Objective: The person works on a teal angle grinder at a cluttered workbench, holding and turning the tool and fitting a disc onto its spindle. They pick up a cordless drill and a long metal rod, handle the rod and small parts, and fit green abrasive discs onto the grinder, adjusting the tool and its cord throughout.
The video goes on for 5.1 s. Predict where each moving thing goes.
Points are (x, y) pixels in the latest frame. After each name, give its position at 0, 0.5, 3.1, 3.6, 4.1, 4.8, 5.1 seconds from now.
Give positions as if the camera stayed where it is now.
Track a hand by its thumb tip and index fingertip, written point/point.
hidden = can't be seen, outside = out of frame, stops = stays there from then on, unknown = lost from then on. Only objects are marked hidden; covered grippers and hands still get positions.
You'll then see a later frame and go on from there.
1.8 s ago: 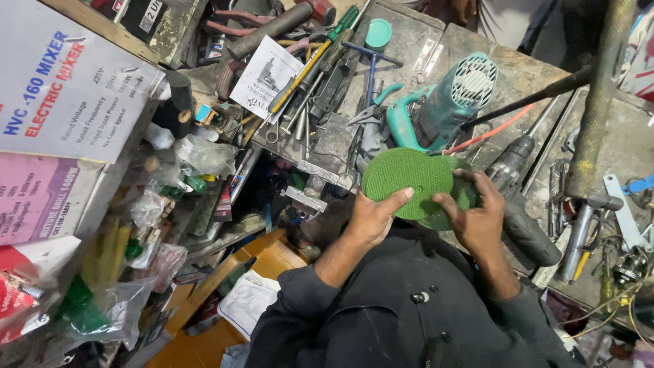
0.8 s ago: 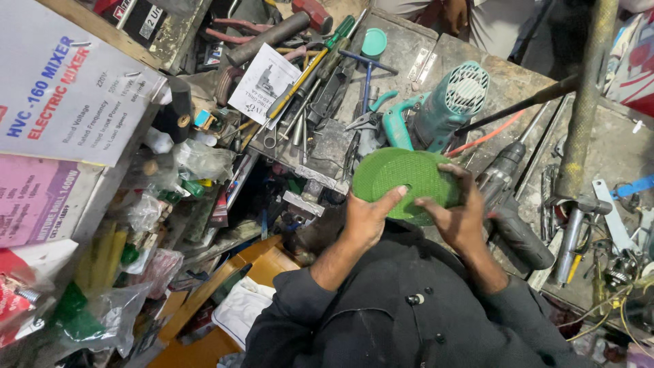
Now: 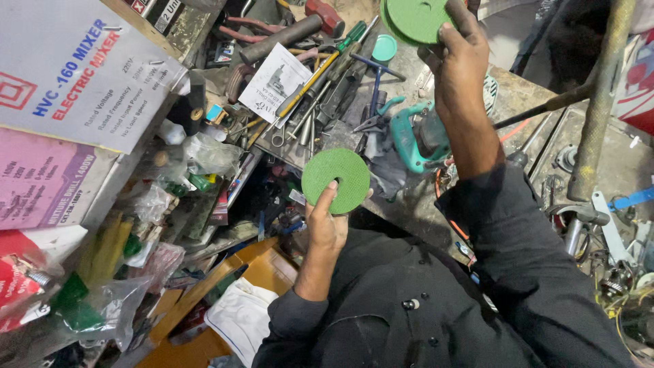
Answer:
stack of green abrasive discs: (419, 14) outside hidden hidden hidden hidden hidden
large T-handle socket wrench: (585, 92) (585, 92) (585, 92) (585, 92) (563, 87) (579, 80) (570, 75)
teal power tool with orange cord: (427, 135) (427, 135) (427, 135) (433, 129) (415, 143) (418, 141) (412, 141)
right hand: (447, 28)/(446, 2) outside (497, 220)/(495, 211) (569, 159)/(601, 139) (553, 90)/(605, 75) (611, 93)/outside (515, 196)/(493, 121)

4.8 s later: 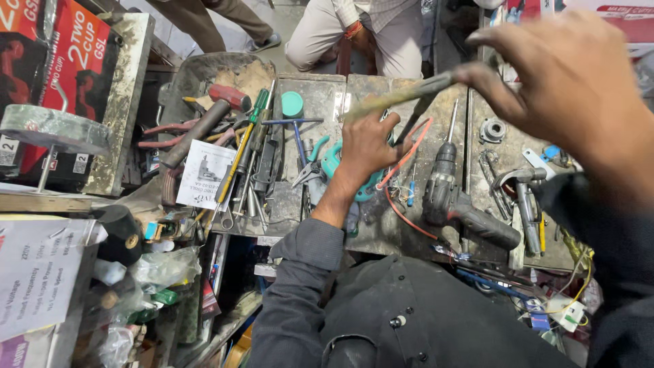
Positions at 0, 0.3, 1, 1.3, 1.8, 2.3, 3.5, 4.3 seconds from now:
large T-handle socket wrench: (431, 88) (398, 103) (424, 85) (401, 88) (437, 69) (418, 64) (444, 85) (377, 141)
teal power tool with orange cord: (358, 164) (352, 165) (357, 164) (355, 173) (358, 160) (360, 161) (362, 163) (344, 173)
left hand: (408, 136)/(397, 116) (388, 122)/(390, 103) (407, 134)/(396, 117) (404, 137)/(402, 108) (408, 130)/(392, 120) (405, 126)/(395, 117) (417, 139)/(393, 113) (382, 152)/(373, 115)
right hand: (463, 87)/(486, 45) (420, 211)/(369, 156) (457, 147)/(443, 80) (382, 169)/(346, 127) (405, 38)/(445, 23) (464, 67)/(408, 45) (438, 80)/(455, 58) (386, 144)/(382, 118)

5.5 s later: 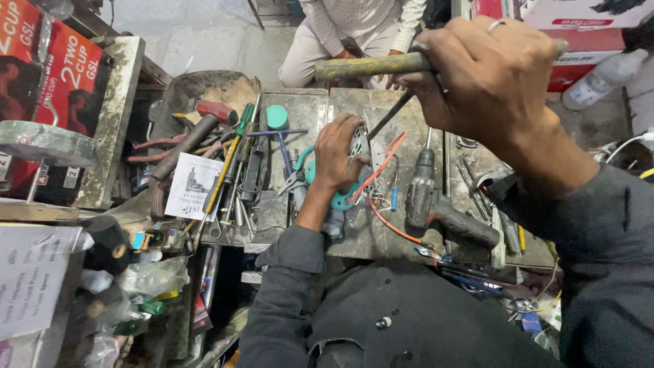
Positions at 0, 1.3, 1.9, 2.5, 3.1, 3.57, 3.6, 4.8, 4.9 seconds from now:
large T-handle socket wrench: (411, 77) (363, 105) (374, 98) (375, 57) (382, 59) (386, 58) (385, 58) (374, 58) (380, 60)
left hand: (370, 155)/(358, 119) (367, 131)/(364, 122) (372, 129)/(368, 121) (378, 113)/(368, 109) (377, 112)/(368, 106) stops
right hand: (404, 75)/(434, 52) (369, 100)/(373, 83) (378, 98)/(386, 79) (362, 63)/(382, 48) (377, 88)/(363, 70) (354, 89)/(359, 62) (357, 90)/(359, 62) (374, 99)/(371, 88) (370, 98)/(377, 85)

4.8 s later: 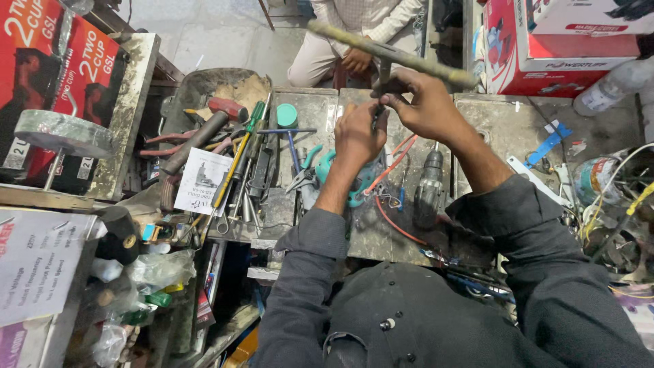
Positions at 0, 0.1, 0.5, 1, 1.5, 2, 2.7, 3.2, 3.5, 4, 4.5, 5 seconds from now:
large T-handle socket wrench: (386, 59) (392, 61) (384, 61) (409, 54) (397, 64) (399, 61) (386, 65) (388, 62) (390, 53) stops
right hand: (384, 100)/(382, 89) (381, 99)/(388, 86) (376, 99)/(376, 71) (378, 97)/(387, 78) (370, 105)/(388, 79) (378, 99)/(392, 83) (383, 102)/(379, 84) (391, 104)/(370, 53) (369, 90)/(373, 47) (378, 69)/(409, 53) (378, 66)/(418, 41) (376, 56)/(420, 31)

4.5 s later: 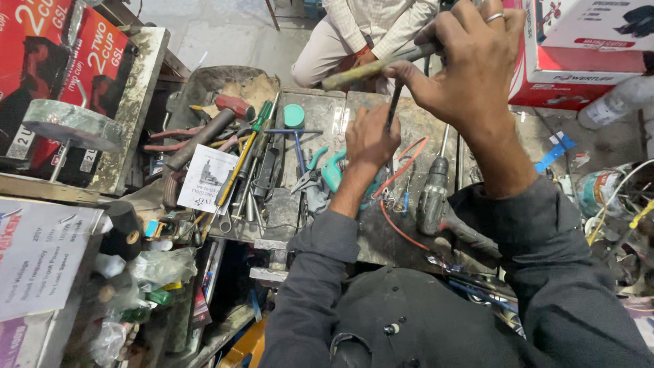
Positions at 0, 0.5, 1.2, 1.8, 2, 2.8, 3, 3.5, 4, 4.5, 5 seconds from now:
large T-handle socket wrench: (401, 65) (402, 61) (406, 66) (401, 65) (401, 67) (413, 62) (443, 62) (446, 78) (233, 128) (228, 141) (236, 142)
left hand: (397, 119)/(392, 115) (394, 118)/(391, 114) (396, 124)/(394, 110) (395, 125)/(390, 112) (394, 124)/(388, 111) (399, 119)/(390, 106) (403, 114)/(391, 97) (365, 114)/(365, 99) (222, 178)/(209, 182) (221, 201)/(203, 203) (364, 165)/(359, 134)
right hand: (393, 71)/(434, 48) (391, 60)/(435, 38) (419, 75)/(381, 58) (404, 69)/(392, 42) (402, 67)/(394, 36) (413, 54)/(407, 20) (459, 48)/(445, 18) (469, 48)/(445, 24) (462, 145)/(459, 141) (418, 204)/(420, 195) (399, 218)/(403, 206)

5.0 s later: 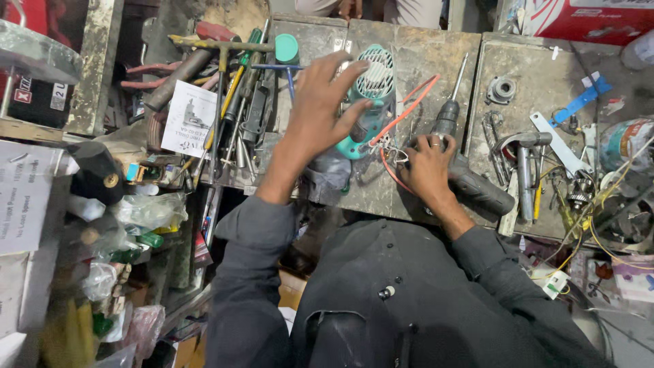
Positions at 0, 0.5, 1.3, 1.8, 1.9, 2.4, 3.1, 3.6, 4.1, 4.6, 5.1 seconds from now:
teal power tool with orange cord: (366, 102) (364, 115) (361, 110) (366, 103) (365, 103) (367, 103) (371, 106) (371, 108) (369, 108) stops
left hand: (365, 107)/(360, 68) (408, 75)/(389, 77) (391, 42)/(373, 55) (397, 27)/(377, 49) (398, 29)/(379, 49) (399, 29)/(386, 44) (402, 29)/(386, 46) (405, 31)/(387, 48) (403, 33)/(383, 51) (395, 38)/(377, 52) (396, 38)/(377, 53)
right hand: (402, 168)/(407, 155) (417, 167)/(425, 160) (398, 156)/(404, 147) (391, 151)/(400, 141) (396, 152)/(406, 144) (412, 128)/(417, 115) (399, 103)/(399, 85) (390, 103)/(395, 92) (388, 105)/(393, 97) (382, 105)/(390, 97) (382, 101)/(391, 96)

